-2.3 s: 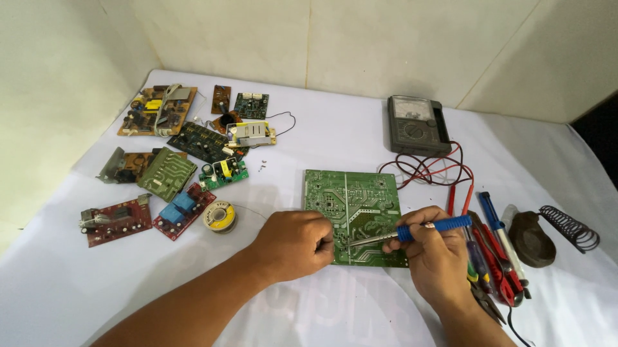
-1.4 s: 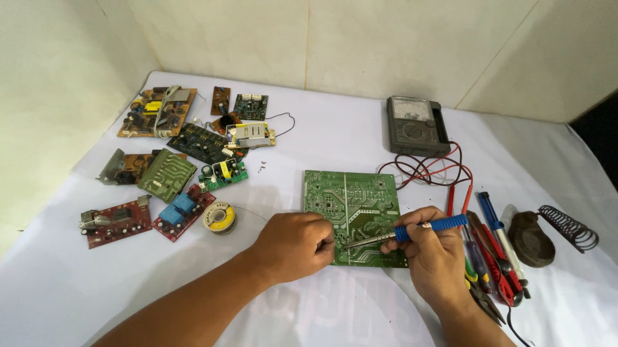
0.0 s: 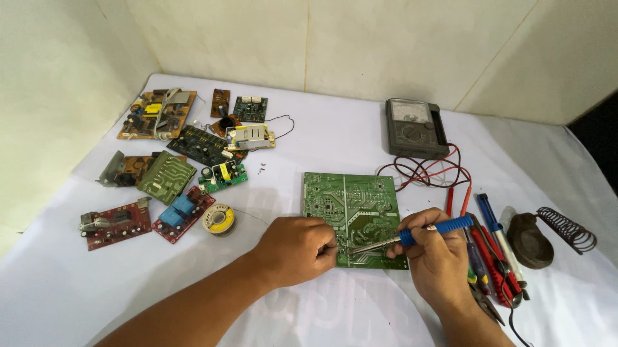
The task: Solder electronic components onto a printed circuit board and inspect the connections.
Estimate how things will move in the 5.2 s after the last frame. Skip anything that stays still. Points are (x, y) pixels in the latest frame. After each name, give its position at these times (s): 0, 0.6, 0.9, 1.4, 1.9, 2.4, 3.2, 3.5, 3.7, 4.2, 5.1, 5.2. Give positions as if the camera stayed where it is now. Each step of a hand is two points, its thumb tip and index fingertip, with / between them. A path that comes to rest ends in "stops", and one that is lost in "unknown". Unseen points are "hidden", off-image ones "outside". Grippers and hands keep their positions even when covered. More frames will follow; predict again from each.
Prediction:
blue-handled soldering iron: (410, 236) (410, 236) (411, 235) (409, 235) (409, 234) (409, 234) (403, 240) (407, 239) (404, 238) (403, 238) (418, 232) (425, 228)
left hand: (324, 247)/(320, 253) (324, 250)/(321, 254) (328, 246)/(323, 252) (325, 254)/(320, 259) (323, 256)/(321, 262) (321, 255)/(323, 261) (321, 259)/(317, 261) (318, 259)/(316, 261) (318, 257)/(315, 260) (321, 260)/(318, 262) (322, 252)/(320, 254) (325, 241)/(322, 244)
right hand: (416, 232)/(413, 232) (415, 231)/(411, 231) (416, 230)/(413, 232) (415, 230)/(411, 230) (415, 228)/(410, 230) (415, 228)/(410, 230) (406, 231)/(405, 234) (411, 232)/(409, 235) (408, 231)/(407, 235) (407, 231)/(405, 233) (424, 228)/(422, 227) (433, 222)/(429, 223)

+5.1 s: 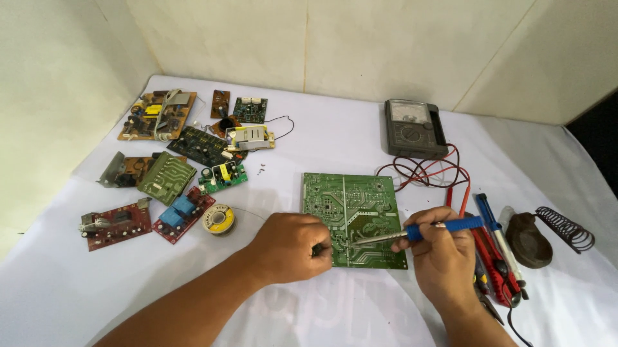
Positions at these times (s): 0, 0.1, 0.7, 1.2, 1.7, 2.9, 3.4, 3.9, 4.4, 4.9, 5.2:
blue-handled soldering iron: (417, 232) (425, 228) (430, 211) (428, 212) (431, 211) (415, 220) (444, 212) (373, 243) (453, 215) (407, 224) (395, 220)
thin solder wire: (335, 247) (335, 241) (309, 198) (309, 198) (303, 194) (312, 209) (332, 223) (341, 250) (315, 208) (321, 223) (321, 224)
left hand: (322, 252)/(320, 254) (325, 242)/(322, 245) (303, 199)/(301, 201) (303, 195)/(301, 201) (297, 194)/(298, 199) (307, 208)/(306, 212) (328, 228)/(326, 228) (336, 250)/(333, 255) (310, 211)/(307, 215) (311, 227)/(307, 227) (305, 227)/(304, 233)
right hand: (423, 228)/(422, 227) (432, 222)/(428, 223) (444, 203)/(439, 212) (442, 202)/(437, 210) (447, 205)/(442, 210) (432, 212)/(424, 217) (440, 218)/(434, 218) (345, 252)/(348, 252) (453, 219)/(459, 225) (422, 219)/(407, 218) (405, 215)/(396, 214)

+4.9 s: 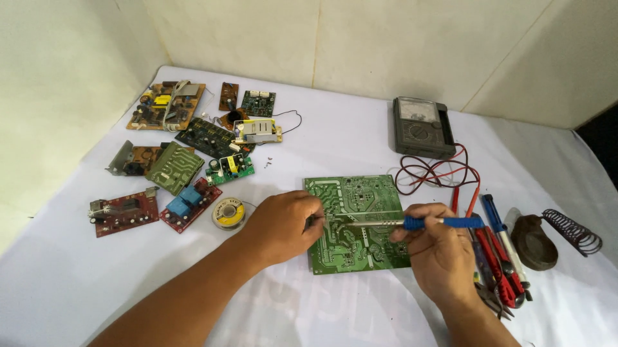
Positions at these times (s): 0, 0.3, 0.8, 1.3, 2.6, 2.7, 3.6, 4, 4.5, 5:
blue-handled soldering iron: (415, 223) (403, 219) (401, 221) (400, 221) (404, 225) (403, 225) (418, 220) (412, 222) stops
left hand: (318, 223)/(314, 223) (312, 223)/(310, 229) (312, 224)/(308, 229) (313, 225)/(306, 231) (311, 228)/(307, 235) (312, 228)/(307, 235) (318, 224)/(315, 230) stops
right hand: (431, 218)/(416, 217) (413, 214)/(404, 213) (409, 216)/(400, 215) (408, 216)/(399, 216) (412, 218)/(404, 219) (412, 218)/(403, 219) (426, 214)/(422, 215) (420, 215)/(412, 217) (417, 216)/(407, 218) (417, 216)/(407, 218)

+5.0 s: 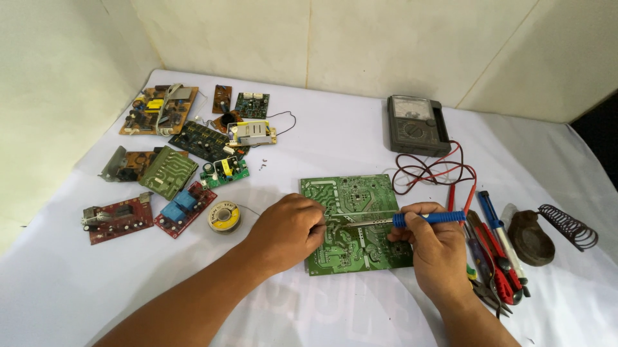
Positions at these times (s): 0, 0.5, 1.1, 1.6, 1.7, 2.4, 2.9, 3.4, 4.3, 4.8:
left hand: (317, 224)/(311, 234) (316, 229)/(310, 235) (315, 227)/(309, 234) (317, 227)/(311, 236) (318, 228)/(313, 236) (317, 233)/(314, 237) (317, 232)/(313, 236) (317, 232)/(311, 239) (322, 232)/(319, 236) (323, 235)/(321, 241)
right hand: (412, 213)/(401, 216) (417, 215)/(406, 217) (414, 215)/(403, 217) (413, 214)/(403, 217) (413, 214)/(403, 217) (416, 215)/(405, 218) (413, 215)/(404, 218) (415, 215)/(405, 217) (423, 214)/(417, 215) (420, 215)/(412, 218)

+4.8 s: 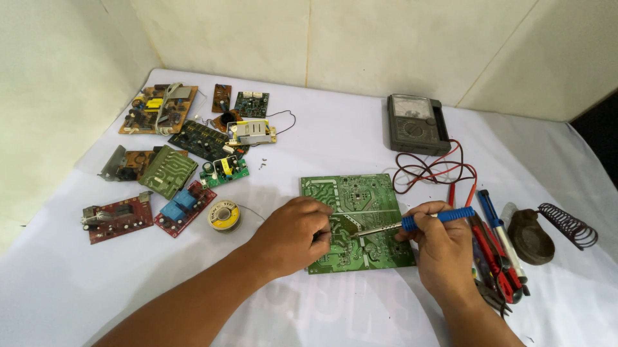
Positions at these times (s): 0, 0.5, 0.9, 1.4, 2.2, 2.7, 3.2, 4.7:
blue-handled soldering iron: (412, 222) (412, 223) (412, 222) (418, 221) (414, 221) (414, 222) (414, 221) (382, 244)
left hand: (324, 235)/(321, 240) (323, 238)/(322, 242) (325, 237)/(323, 241) (328, 237)/(326, 240) (328, 235)/(327, 239) (327, 236)/(328, 238) (325, 236)/(327, 239) (336, 244)/(332, 241)
right hand: (421, 215)/(412, 218) (420, 215)/(411, 218) (420, 215)/(410, 217) (426, 214)/(418, 215) (424, 213)/(415, 216) (423, 212)/(414, 216) (422, 213)/(414, 216) (352, 261)/(357, 244)

